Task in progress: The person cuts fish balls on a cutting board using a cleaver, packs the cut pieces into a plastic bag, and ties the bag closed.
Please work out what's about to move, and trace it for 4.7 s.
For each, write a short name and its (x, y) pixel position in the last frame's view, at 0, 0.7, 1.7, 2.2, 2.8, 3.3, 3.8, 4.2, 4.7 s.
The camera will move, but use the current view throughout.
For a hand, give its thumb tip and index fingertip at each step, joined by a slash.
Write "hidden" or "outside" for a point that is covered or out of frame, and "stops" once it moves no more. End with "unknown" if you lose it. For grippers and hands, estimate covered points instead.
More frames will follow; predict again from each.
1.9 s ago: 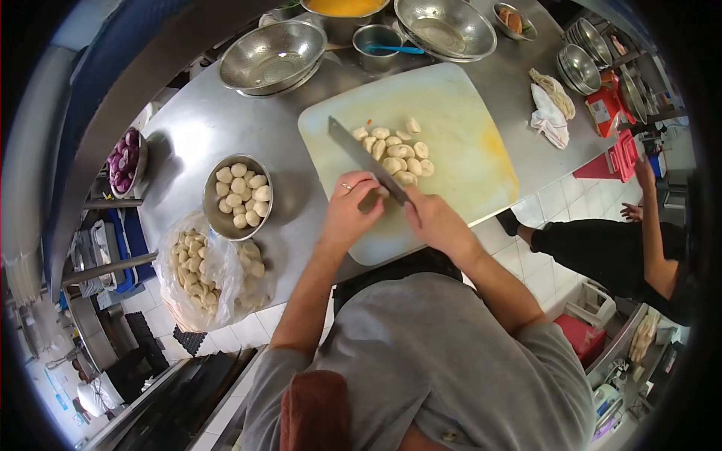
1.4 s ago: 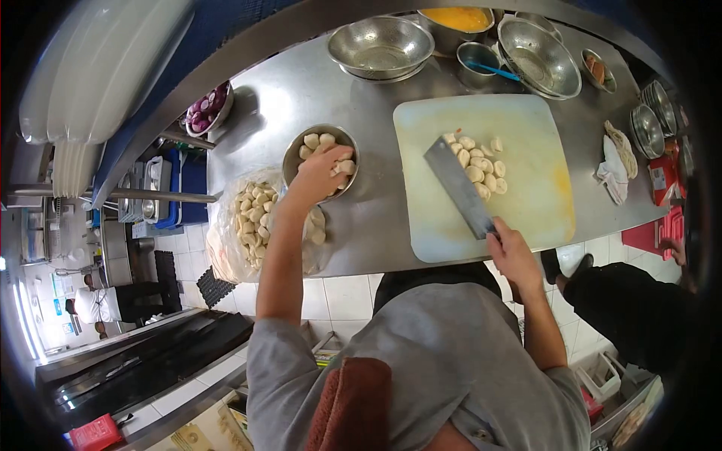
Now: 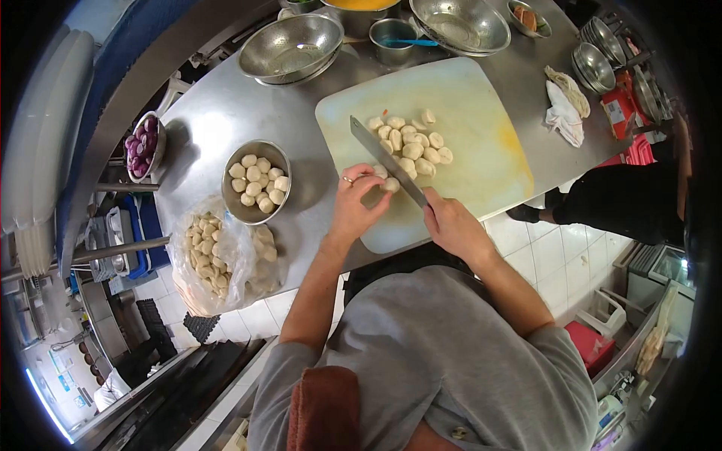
steel cleaver: (389, 162) (393, 185) (394, 180) (398, 178) (404, 175) (396, 168) (399, 189) (394, 189) (383, 163)
pair of white fish balls: hidden hidden (250, 167) (266, 160) (387, 185) (385, 177) (384, 182) (386, 178) (389, 179)
left hand: (388, 196)/(381, 184) (385, 194)/(380, 184) (244, 184)/(242, 165) (267, 176)/(263, 157) (397, 194)/(384, 170) (386, 194)/(379, 184) (386, 194)/(379, 182) (386, 194)/(380, 182) (392, 191)/(384, 180)
right hand: (429, 213)/(428, 197) (445, 243)/(440, 220) (439, 221)/(437, 208) (442, 219)/(441, 206) (445, 218)/(445, 208) (440, 221)/(439, 205) (454, 241)/(449, 221) (449, 242)/(444, 220) (429, 204)/(426, 192)

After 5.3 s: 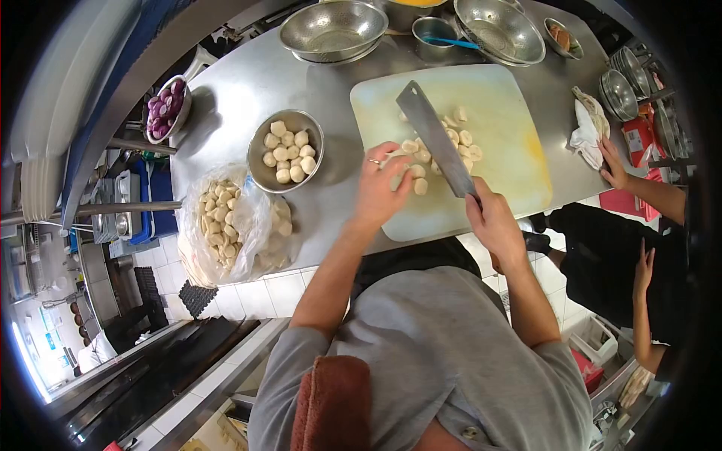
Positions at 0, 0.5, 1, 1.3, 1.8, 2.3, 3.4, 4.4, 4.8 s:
steel cleaver: (435, 140) (427, 160) (435, 157) (429, 158) (426, 155) (426, 176) (411, 173) (432, 164) (429, 161)
pair of white fish balls: hidden (285, 128) (407, 154) (415, 174) (417, 171) (416, 174) hidden hidden hidden
pair of white fish balls: hidden hidden hidden hidden hidden hidden (287, 153) (282, 132) (410, 171)
left hand: (409, 173)/(408, 162) (279, 135)/(281, 121) (410, 162)/(404, 145) (411, 174)/(405, 158) (416, 189)/(413, 176) (416, 187)/(414, 175) (284, 160)/(289, 143) (285, 142)/(281, 125) (406, 181)/(410, 153)
right hand: (468, 199)/(470, 189) (462, 206)/(464, 198) (465, 205)/(467, 198) (460, 210)/(461, 195) (458, 211)/(461, 196) (466, 238)/(464, 217) (454, 217)/(454, 208) (469, 212)/(467, 202) (463, 210)/(465, 203)

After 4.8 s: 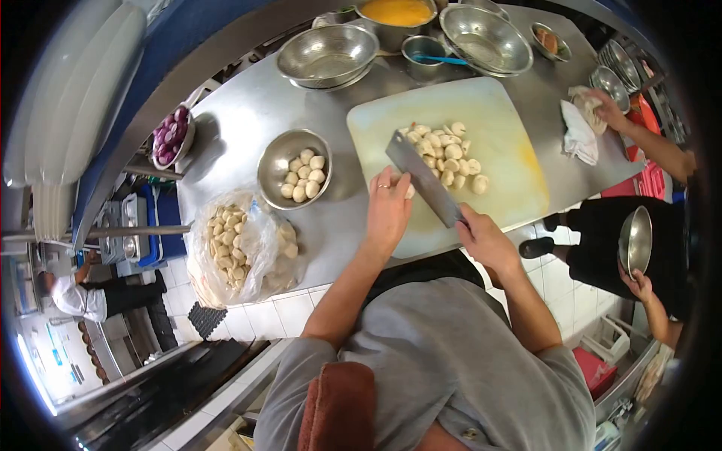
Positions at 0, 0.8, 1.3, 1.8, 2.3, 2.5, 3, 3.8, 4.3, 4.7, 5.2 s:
steel cleaver: (424, 179) (418, 181) (415, 192) (415, 190) (398, 167) (416, 152) (417, 179) (430, 169) (419, 172) (416, 170) (419, 180)
pair of white fish balls: hidden hidden hidden hidden hidden hidden (309, 184) (302, 174) (408, 181) stops
left hand: (404, 199)/(406, 173) (407, 202)/(404, 193) (408, 202)/(404, 191) (408, 199)/(406, 188) (408, 199)/(406, 189) (407, 195)/(405, 186) (309, 187)/(300, 181) (312, 181)/(303, 172) (412, 196)/(408, 183) stops
right hand: (459, 224)/(461, 217) (455, 232)/(452, 215) (461, 247)/(457, 227) (458, 247)/(455, 224) (434, 214)/(433, 201) (454, 206)/(454, 191) (455, 222)/(455, 213) (465, 212)/(461, 194) (454, 219)/(453, 205) (451, 219)/(451, 203) (459, 235)/(457, 215)

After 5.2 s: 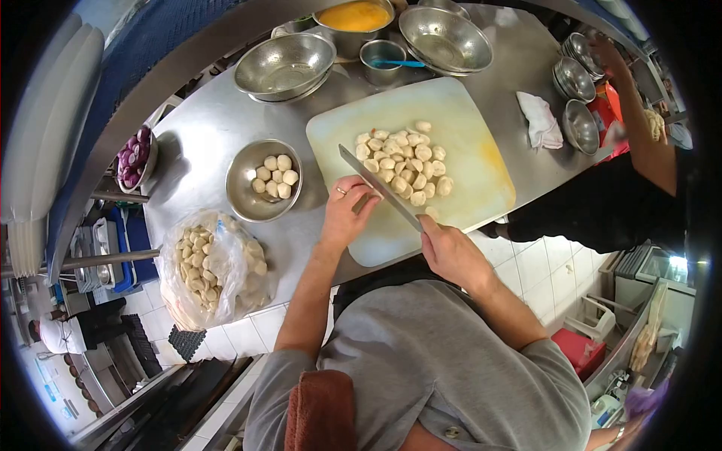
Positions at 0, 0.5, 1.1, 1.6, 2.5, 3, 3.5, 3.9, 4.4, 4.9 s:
steel cleaver: (381, 188) (382, 193) (371, 156) (372, 192) (383, 182) (382, 185) (381, 196) (374, 192) (354, 175) (369, 183)
pair of white fish balls: (373, 193) (373, 192) (371, 178) hidden hidden hidden hidden hidden hidden hidden
pair of white fish balls: hidden hidden hidden (278, 182) (364, 194) (368, 191) (367, 191) (365, 191) (366, 192) hidden
left hand: (377, 201)/(370, 193) (376, 200)/(371, 192) (378, 196)/(371, 186) (274, 180)/(276, 162) (374, 206)/(365, 188) (368, 205)/(361, 195) (368, 201)/(363, 194) (366, 201)/(361, 193) (364, 204)/(358, 195) (263, 184)/(265, 170)
right hand: (426, 239)/(423, 220) (425, 248)/(422, 224) (413, 203)/(411, 191) (414, 228)/(412, 211) (421, 225)/(421, 209) (420, 230)/(418, 214) (425, 246)/(422, 228) (419, 244)/(415, 224) (392, 223)/(391, 209) (416, 226)/(414, 210)

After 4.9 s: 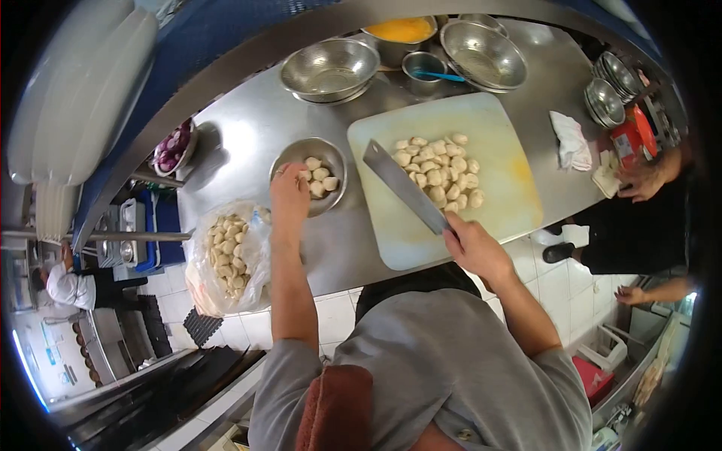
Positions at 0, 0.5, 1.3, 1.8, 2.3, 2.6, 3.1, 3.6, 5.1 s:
steel cleaver: (406, 188) (416, 191) (417, 191) (416, 191) (413, 192) (408, 189) (412, 203) (400, 193) (427, 173)
pair of white fish balls: hidden (307, 177) (372, 185) (402, 203) (400, 199) (402, 199) (402, 201) (401, 199) hidden
left hand: (303, 180)/(306, 167) (320, 192)/(316, 183) (373, 195)/(368, 187) (402, 221)/(401, 203) (398, 214)/(397, 205) (399, 212)/(397, 201) (398, 211)/(397, 200) (397, 209)/(395, 199) (405, 211)/(397, 184)
right hand: (447, 233)/(446, 219) (450, 231)/(449, 219) (451, 226)/(450, 222) (451, 232)/(452, 222) (445, 235)/(447, 222) (444, 241)/(444, 222) (448, 257)/(447, 235) (434, 245)/(433, 225) (463, 212)/(463, 201)

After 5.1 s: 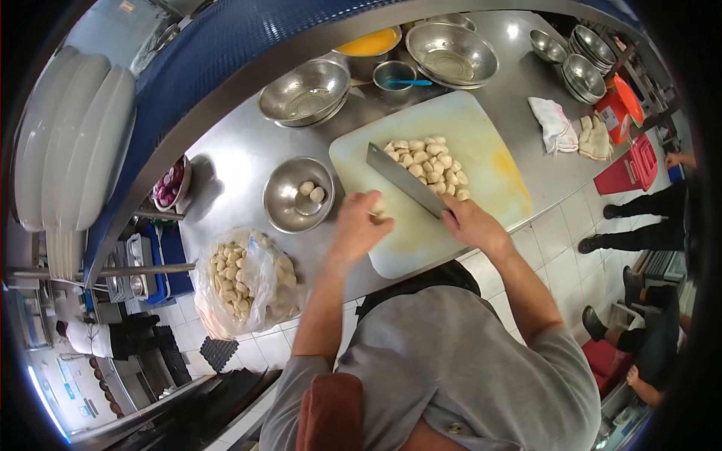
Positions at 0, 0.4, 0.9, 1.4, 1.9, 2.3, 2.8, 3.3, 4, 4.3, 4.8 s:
steel cleaver: (406, 182) (397, 189) (393, 207) (398, 214) (395, 187) (405, 224) (419, 201) (410, 206) (409, 217) (404, 217) (400, 176)
pair of white fish balls: (376, 212) (389, 215) (394, 218) (391, 220) (393, 215) hidden hidden hidden hidden hidden hidden
pair of white fish balls: (312, 192) (312, 192) (312, 192) (312, 192) (312, 192) (313, 192) (357, 211) (396, 218) (400, 219) (399, 215) (396, 209)
left hand: (389, 221)/(379, 196) (401, 226)/(381, 200) (390, 228)/(387, 217) (389, 226)/(387, 218) (392, 224)/(389, 218) (308, 198)/(304, 185) (364, 214)/(360, 199) (402, 234)/(389, 212) (401, 229)/(395, 220) (399, 229)/(393, 220) (403, 224)/(393, 213)
right hand: (446, 214)/(445, 203) (433, 228)/(435, 217) (437, 251)/(438, 237) (444, 261)/(442, 245) (433, 222)/(433, 213) (453, 248)/(449, 236) (459, 231)/(455, 218) (451, 239)/(449, 224) (462, 248)/(456, 234) (457, 253)/(452, 237) (445, 210)/(442, 202)

